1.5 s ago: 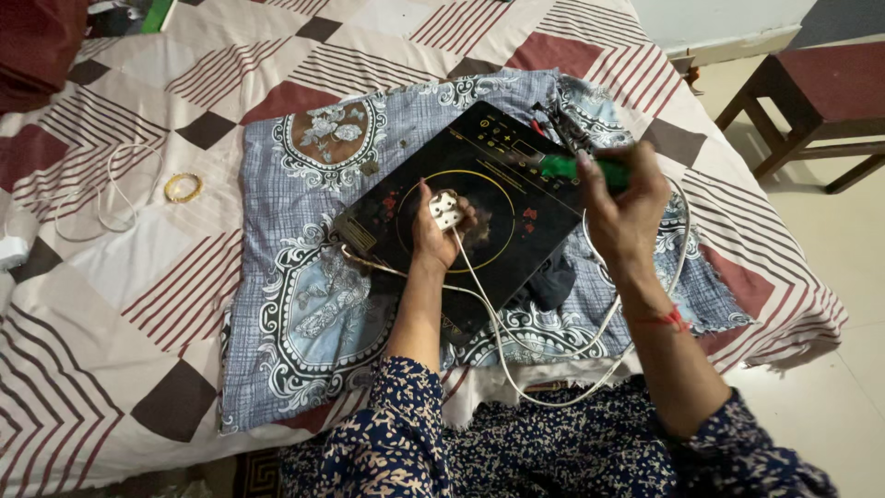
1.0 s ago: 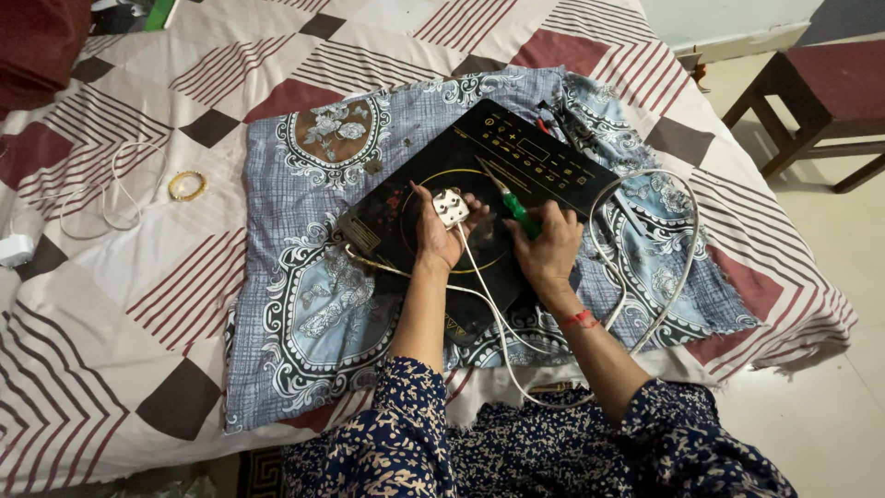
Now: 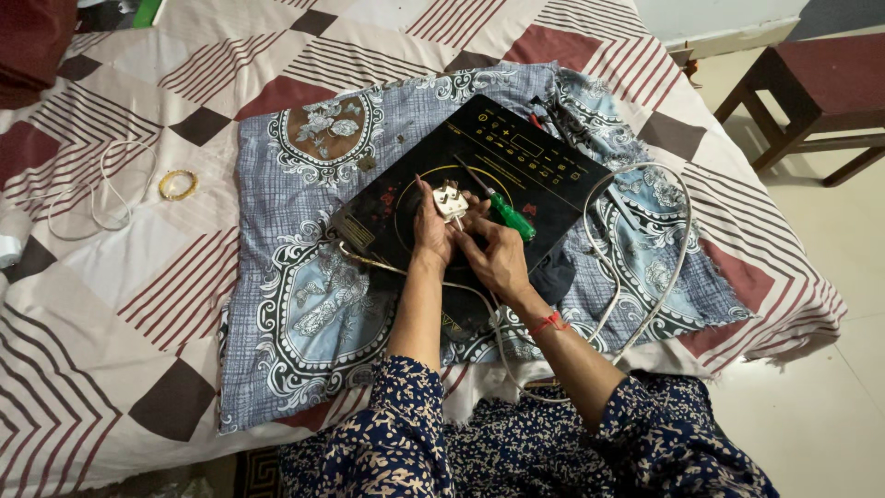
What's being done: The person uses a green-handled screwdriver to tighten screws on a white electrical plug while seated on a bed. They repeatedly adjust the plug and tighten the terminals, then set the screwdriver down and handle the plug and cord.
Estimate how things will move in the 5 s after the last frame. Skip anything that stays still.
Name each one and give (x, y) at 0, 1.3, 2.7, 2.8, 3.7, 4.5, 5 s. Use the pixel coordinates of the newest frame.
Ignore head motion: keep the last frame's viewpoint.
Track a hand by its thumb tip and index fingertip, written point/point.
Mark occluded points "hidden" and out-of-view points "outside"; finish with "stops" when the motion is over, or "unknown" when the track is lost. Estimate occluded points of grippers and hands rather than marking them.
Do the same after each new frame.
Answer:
white electrical plug with cord: (449, 202) (465, 206) (477, 212) (478, 210) (464, 212) (468, 213) (452, 214)
left hand: (415, 181)/(454, 185) (439, 181)/(473, 188) (448, 183)/(476, 170) (453, 182)/(487, 188) (434, 190)/(466, 196) (444, 190)/(473, 196) (422, 187)/(459, 198)
right hand: (456, 235)/(462, 224) (460, 229)/(484, 212) (464, 225)/(488, 208) (466, 224)/(489, 209) (465, 233)/(479, 202) (464, 229)/(491, 222) (509, 212)/(520, 202)

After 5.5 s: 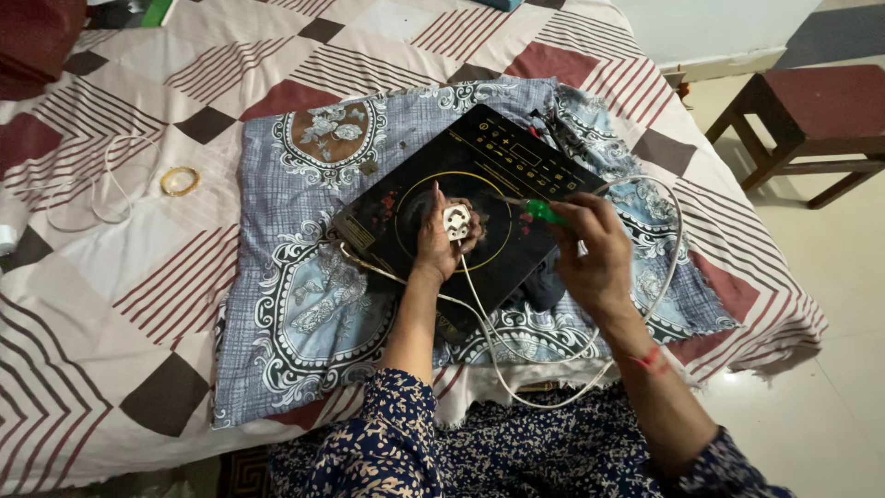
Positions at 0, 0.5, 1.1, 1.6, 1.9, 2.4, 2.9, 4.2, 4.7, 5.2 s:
green-handled screwdriver: (542, 210) (520, 220) (513, 224) (510, 227) (507, 219) (520, 211) (511, 215) stops
right hand: (561, 226)/(557, 208) (546, 231)/(537, 213) (548, 234)/(525, 229) (565, 251)/(529, 244) (563, 238)/(523, 225) (537, 219)/(557, 198) (512, 223)/(543, 216) (508, 221)/(517, 206) (508, 226)/(517, 202) (506, 224)/(527, 214)

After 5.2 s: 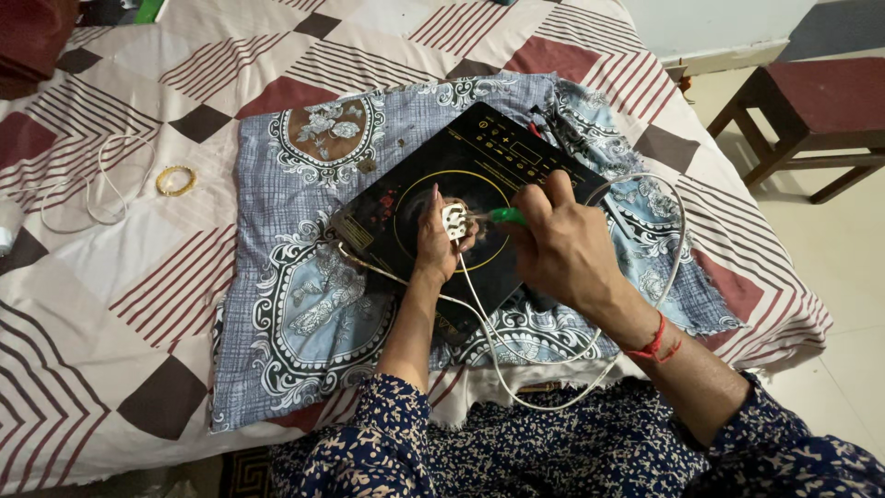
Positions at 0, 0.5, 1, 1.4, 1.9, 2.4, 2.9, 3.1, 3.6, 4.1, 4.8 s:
green-handled screwdriver: (502, 216) (507, 218) (519, 222) (502, 225) (502, 226) (502, 225) (504, 224) (503, 225) (503, 230) (503, 229) (495, 223)
right hand: (503, 223)/(524, 214) (503, 219)/(545, 224) (545, 225)/(538, 215) (529, 237)/(515, 220) (520, 240)/(515, 224) (524, 238)/(515, 220) (524, 236)/(517, 222) (531, 238)/(517, 225) (547, 246)/(513, 239) (547, 239)/(512, 239) (530, 240)/(503, 230)

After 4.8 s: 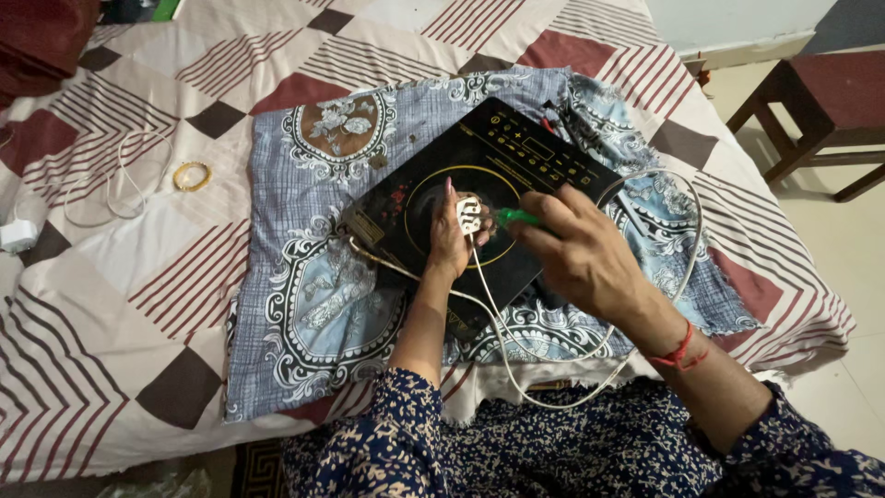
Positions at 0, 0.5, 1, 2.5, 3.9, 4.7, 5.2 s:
green-handled screwdriver: (509, 217) (502, 228) (501, 214) (498, 213) (503, 209) (560, 193) (525, 171)
white electrical plug with cord: (469, 214) (470, 216) (470, 214) (469, 215) (468, 216) (471, 216) (491, 190)
left hand: (443, 184)/(473, 198) (443, 184)/(473, 198) (442, 184)/(472, 198) (442, 185)/(473, 199) (442, 185)/(473, 201) (443, 185)/(476, 197) (511, 199)/(486, 173)
right hand: (544, 234)/(517, 224) (517, 235)/(520, 215) (501, 225)/(520, 208) (499, 220)/(513, 201) (504, 218)/(523, 197) (607, 160)/(614, 187) (552, 171)/(555, 173)

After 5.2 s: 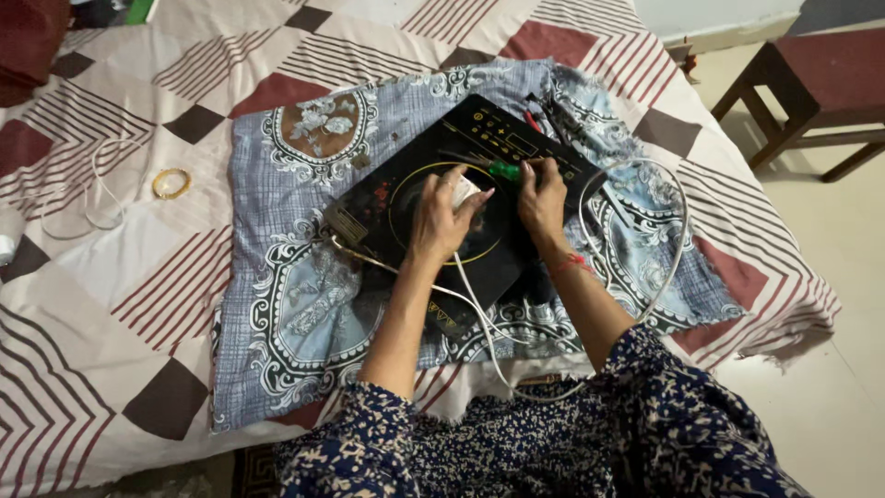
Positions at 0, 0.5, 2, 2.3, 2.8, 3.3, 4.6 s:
green-handled screwdriver: (499, 170) (495, 172) (475, 183) stops
white electrical plug with cord: (465, 191) (463, 194) (415, 203) stops
left hand: (484, 199)/(459, 173) (486, 198)/(461, 174) (388, 179)/(422, 184) stops
right hand: (526, 169)/(529, 171) (523, 167)/(529, 169) (454, 223)/(451, 220) (450, 222)/(454, 213) (470, 229)/(472, 220) (601, 231)/(589, 222) (582, 247)/(583, 240)

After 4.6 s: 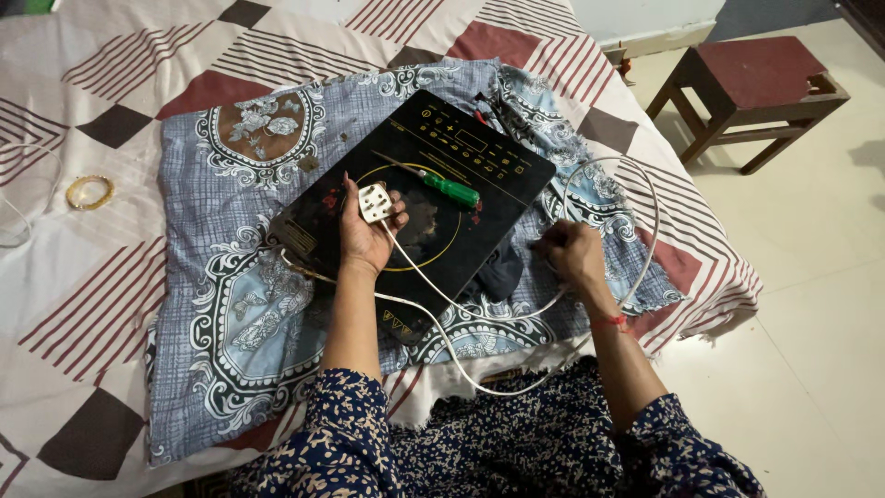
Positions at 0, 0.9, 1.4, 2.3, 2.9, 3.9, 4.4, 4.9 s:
white electrical plug with cord: (375, 202) (401, 210) (403, 206) (392, 212) stops
left hand: (341, 180)/(382, 185) (382, 189)/(400, 190) (389, 188)/(403, 189) (361, 181)/(395, 191) stops
right hand: (544, 242)/(545, 236) (407, 216)/(412, 209) (404, 213)/(411, 207) (402, 234)/(405, 228) (401, 230)/(403, 222) (401, 233)/(402, 224) (402, 239)/(397, 225) (465, 198)/(475, 170)

